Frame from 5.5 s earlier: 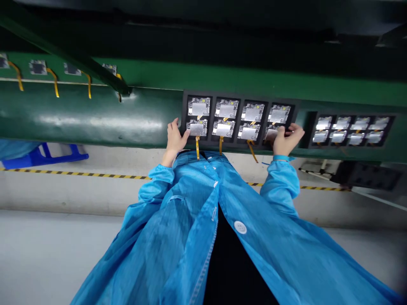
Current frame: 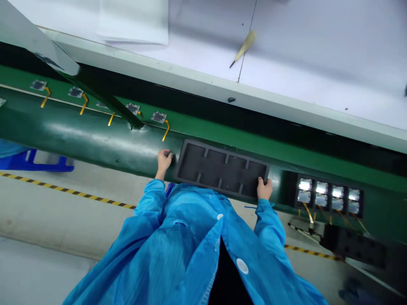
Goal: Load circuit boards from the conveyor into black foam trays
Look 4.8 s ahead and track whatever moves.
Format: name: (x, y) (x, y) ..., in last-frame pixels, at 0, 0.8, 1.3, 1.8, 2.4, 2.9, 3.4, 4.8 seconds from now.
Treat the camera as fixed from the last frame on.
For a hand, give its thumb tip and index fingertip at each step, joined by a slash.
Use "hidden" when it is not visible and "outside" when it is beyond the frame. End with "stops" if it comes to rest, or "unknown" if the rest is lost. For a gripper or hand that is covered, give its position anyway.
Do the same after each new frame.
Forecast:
circuit board with orange ribbon cable: (159, 117) (165, 115) (185, 127) (217, 159) (236, 170) (249, 172) (258, 171) (255, 168)
circuit board with orange ribbon cable: (133, 108) (133, 108) (133, 108) (133, 108) (133, 108) (133, 108) (133, 108) (157, 114)
left hand: (170, 152)/(170, 150) (170, 123)/(159, 116) (183, 130)/(177, 132) (213, 161)/(205, 159) (228, 171)/(222, 168) (246, 174)/(239, 170) (219, 172)/(214, 168) (162, 118)/(154, 113)
right hand: (259, 177)/(259, 178) (260, 177)/(259, 181) (239, 168)/(237, 166) (225, 165)/(225, 163) (236, 170)/(237, 173) (248, 177)/(247, 176) (258, 172)/(261, 178) (254, 174)/(256, 176)

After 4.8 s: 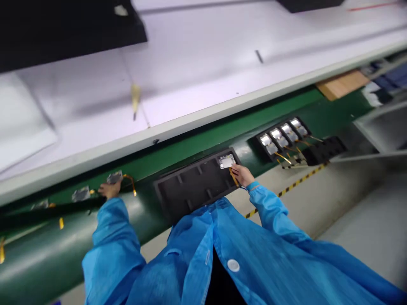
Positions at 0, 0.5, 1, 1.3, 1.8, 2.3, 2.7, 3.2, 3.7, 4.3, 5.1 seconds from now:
circuit board with orange ribbon cable: (114, 178) (119, 172) (129, 170) (131, 170) (192, 180) (207, 186) (219, 183) (233, 171) stops
circuit board with orange ribbon cable: (81, 194) (81, 194) (81, 194) (81, 194) (81, 194) (81, 194) (81, 194) (81, 194) (81, 194) (81, 194) (103, 183)
left hand: (123, 177)/(112, 178) (128, 173)/(114, 175) (131, 160)/(119, 170) (129, 172)/(121, 179) (190, 185)/(182, 181) (205, 190)/(197, 186) (222, 188)/(218, 187) (237, 174)/(231, 172) (235, 187)/(227, 178) (155, 203)/(153, 202) unknown
right hand: (230, 165)/(233, 165) (231, 164)/(236, 163) (230, 165)/(232, 161) (228, 165)/(230, 159) (209, 182)/(207, 178) (213, 183)/(214, 183) (226, 181)/(227, 182) (250, 174)/(251, 176) (244, 176)/(246, 174) (239, 171)/(239, 168) (252, 192)/(254, 195)

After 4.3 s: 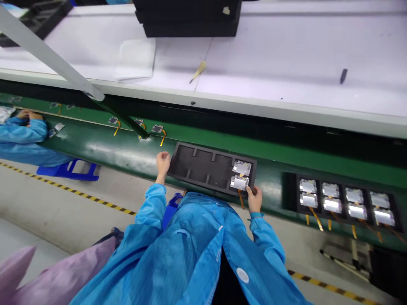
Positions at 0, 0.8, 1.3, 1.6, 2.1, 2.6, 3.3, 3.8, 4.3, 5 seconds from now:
circuit board with orange ribbon cable: (157, 129) (159, 124) (161, 121) (178, 131) (211, 167) (224, 178) (222, 162) stops
right hand: (247, 186)/(250, 186) (244, 208)/(245, 214) (242, 198)/(245, 202) (208, 166)/(209, 166) (216, 171)/(217, 172) (226, 179)/(226, 181) (247, 179)/(244, 179) (255, 183)/(254, 184) (251, 181)/(251, 180) (251, 181)/(252, 181)

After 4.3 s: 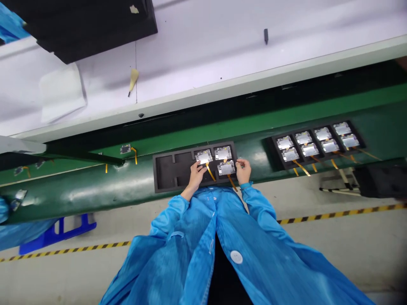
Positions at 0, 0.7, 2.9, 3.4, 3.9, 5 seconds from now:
circuit board with orange ribbon cable: (125, 149) (125, 149) (140, 143) (178, 172) (196, 176) (206, 168)
left hand: (205, 167)/(201, 161) (207, 167)/(210, 159) (137, 143)/(131, 143) (168, 176)/(167, 176) (191, 179)/(192, 177) (205, 173)/(205, 163)
right hand: (237, 162)/(237, 161) (237, 162)/(238, 162) (191, 183)/(195, 185) (178, 172)/(183, 170) (198, 178)/(202, 181) (237, 165)/(236, 163)

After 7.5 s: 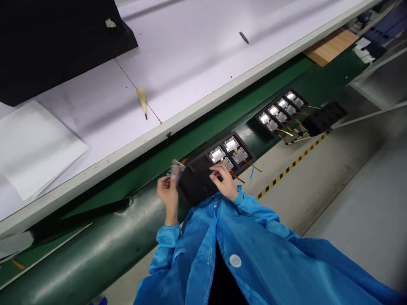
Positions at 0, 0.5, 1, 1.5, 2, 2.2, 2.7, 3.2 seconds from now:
circuit board with orange ribbon cable: (176, 170) (214, 175) (219, 173) (204, 171) (200, 168) (201, 167) (203, 167) (204, 168)
left hand: (171, 175)/(166, 179) (211, 178)/(205, 179) (217, 178)/(210, 175) (207, 171)/(204, 174) (201, 177)/(193, 173) (201, 179)/(195, 173) (211, 172)/(209, 166) (188, 184)/(181, 181)
right hand: (212, 173)/(209, 169) (220, 171)/(219, 169) (224, 171)/(224, 172) (228, 161)/(226, 161) (245, 149)/(243, 148) stops

